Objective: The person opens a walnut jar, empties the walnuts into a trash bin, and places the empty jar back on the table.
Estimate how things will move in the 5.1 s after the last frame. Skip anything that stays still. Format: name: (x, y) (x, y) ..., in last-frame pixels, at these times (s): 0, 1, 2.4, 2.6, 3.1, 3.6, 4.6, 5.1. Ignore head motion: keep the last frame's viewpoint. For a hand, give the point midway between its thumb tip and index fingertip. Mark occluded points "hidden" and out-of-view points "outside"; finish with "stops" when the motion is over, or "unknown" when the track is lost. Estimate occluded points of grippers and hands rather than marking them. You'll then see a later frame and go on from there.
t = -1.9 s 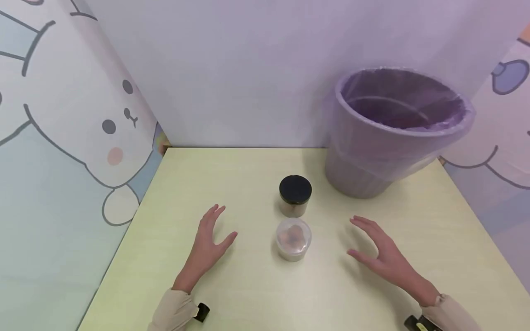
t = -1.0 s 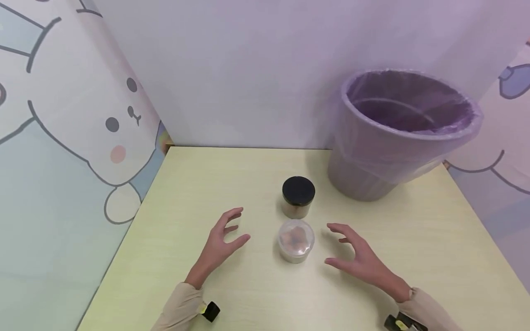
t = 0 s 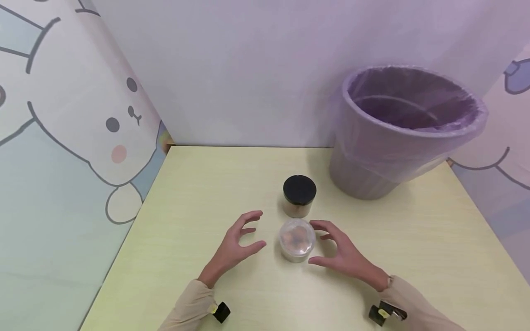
clear plastic jar: (296, 242) (296, 245) (302, 249) stops
clear round jar lid: (296, 237) (294, 241) (291, 247) (289, 247) (288, 247) stops
bunch of brown walnuts: (296, 240) (296, 242) (305, 246) (305, 246) (306, 249) stops
left hand: (262, 230) (273, 233) (299, 255) (300, 255) (299, 253) (298, 252) (294, 263) (298, 257)
right hand: (311, 244) (297, 249) (299, 252) stops

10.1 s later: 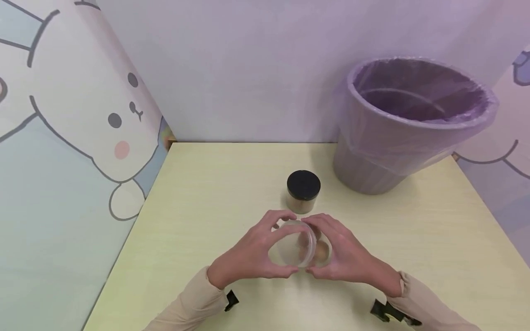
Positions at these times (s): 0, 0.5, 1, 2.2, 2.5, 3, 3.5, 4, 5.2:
clear round jar lid: (294, 244) (293, 245) (294, 245) (293, 247) (290, 247) (283, 245) (267, 241) (258, 242) (249, 241)
left hand: (303, 253) (303, 250) (296, 260) (299, 260) (300, 256) (294, 254) (280, 248) (269, 247) (258, 245)
right hand: (305, 249) (304, 249) (305, 249) (305, 252) (306, 251) (307, 251) (309, 249) (310, 249) (315, 245)

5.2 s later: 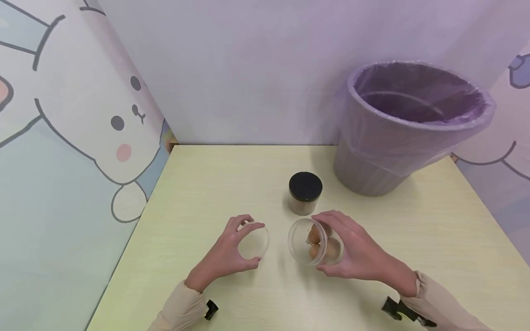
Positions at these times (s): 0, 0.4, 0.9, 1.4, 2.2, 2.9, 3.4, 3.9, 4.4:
clear plastic jar: (316, 243) (318, 243) (321, 242) (325, 241) (337, 235) (347, 227) (357, 219) (371, 209) (389, 199)
bunch of brown walnuts: (322, 243) (324, 242) (328, 242) (331, 241) (344, 235) (341, 227) (350, 219) (362, 210) (378, 200)
left hand: (261, 246) (259, 245) (258, 247) (257, 250) (263, 225) (272, 206) (278, 195) (290, 181) (299, 165)
right hand: (318, 245) (319, 245) (323, 245) (326, 244) (341, 238) (349, 230) (359, 223) (374, 213) (392, 203)

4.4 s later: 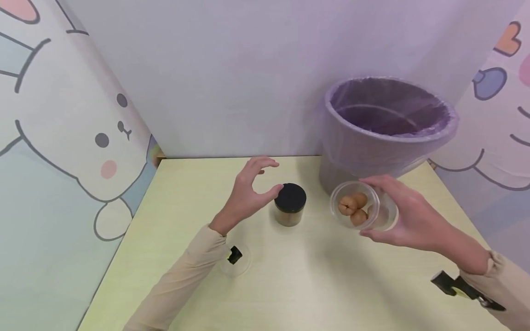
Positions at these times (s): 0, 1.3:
clear plastic jar: (364, 207) (404, 179)
bunch of brown walnuts: (354, 208) (394, 182)
left hand: (279, 176) (309, 144)
right hand: (367, 211) (412, 185)

